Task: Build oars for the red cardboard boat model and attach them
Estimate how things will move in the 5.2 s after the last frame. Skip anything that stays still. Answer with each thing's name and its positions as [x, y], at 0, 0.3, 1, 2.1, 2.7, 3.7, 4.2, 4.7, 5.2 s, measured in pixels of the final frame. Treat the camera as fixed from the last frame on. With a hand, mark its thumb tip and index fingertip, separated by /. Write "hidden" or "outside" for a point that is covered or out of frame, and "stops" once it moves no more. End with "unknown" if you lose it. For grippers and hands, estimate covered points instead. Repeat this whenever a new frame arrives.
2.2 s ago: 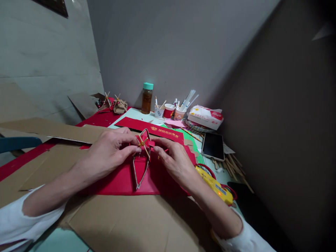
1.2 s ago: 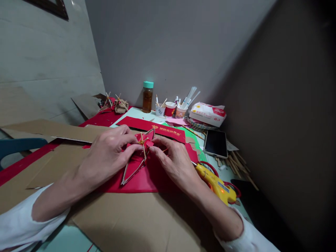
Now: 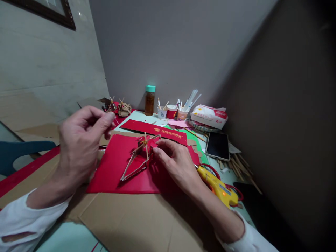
red cardboard boat model with stick oars: [142, 155] [147, 148] [156, 139] [146, 146] [145, 147] [160, 138] [154, 142] [152, 142] [153, 137]
left hand: [112, 116]/[111, 123] [106, 114]/[98, 117] [123, 115]/[126, 129] [140, 142]/[140, 141] [141, 144]/[140, 141] [127, 124]/[126, 133] [154, 151]/[153, 145] [149, 151]/[149, 152] [145, 150]/[145, 153]
right hand: [154, 148]/[151, 149] [158, 140]/[157, 142] [173, 123]/[172, 127] [159, 140]/[156, 140] [156, 143]/[153, 142] [174, 127]/[171, 133] [165, 132]/[164, 137] [162, 135]/[161, 138] [176, 125]/[170, 134]

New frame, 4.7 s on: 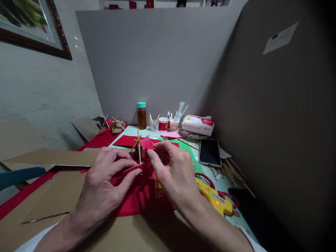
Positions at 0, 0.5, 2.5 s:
red cardboard boat model with stick oars: [141, 157] [141, 153] [193, 129]
left hand: [138, 167]/[138, 168] [134, 166]/[134, 169] [111, 143]/[113, 145]
right hand: [149, 150]/[149, 153] [160, 140]/[157, 148] [205, 114]/[198, 125]

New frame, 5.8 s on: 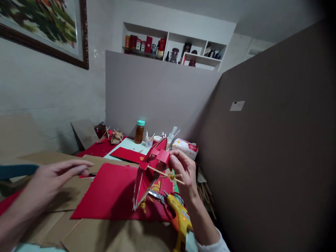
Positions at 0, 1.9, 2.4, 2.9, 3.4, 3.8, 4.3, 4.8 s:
red cardboard boat model with stick oars: [152, 168] [150, 198] [146, 195] [141, 176] [142, 180] [140, 181] [139, 180] [138, 176]
right hand: [172, 155]/[168, 164] [154, 162]/[154, 174] [149, 167]/[146, 170] [156, 174]/[154, 179] [152, 177]/[157, 178] [151, 178]/[158, 175] [148, 180]/[157, 175] [153, 175]/[157, 175]

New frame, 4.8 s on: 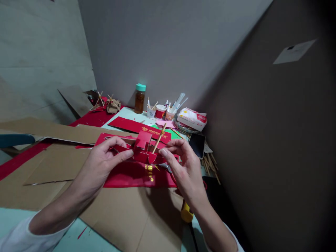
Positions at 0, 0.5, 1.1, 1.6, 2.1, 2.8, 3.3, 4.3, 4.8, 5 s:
red cardboard boat model with stick oars: [143, 149] [144, 154] [148, 150] [150, 145] [152, 144] [143, 127] [124, 107] stops
left hand: [138, 149]/[127, 150] [136, 150]/[130, 149] [100, 145]/[95, 147] [122, 149]/[119, 154] [130, 146]/[129, 151] [108, 145]/[115, 153] [91, 152]/[107, 146] unknown
right hand: [163, 148]/[168, 147] [157, 155]/[160, 158] [162, 150]/[165, 156] [165, 149]/[166, 154] [168, 148]/[168, 153] [148, 132]/[160, 138] [123, 108]/[126, 109] [118, 109]/[122, 108] unknown

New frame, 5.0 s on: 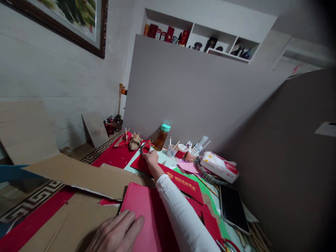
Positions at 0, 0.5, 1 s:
right hand: [144, 150]/[147, 148] [155, 166]/[158, 162] [164, 184]/[164, 176]

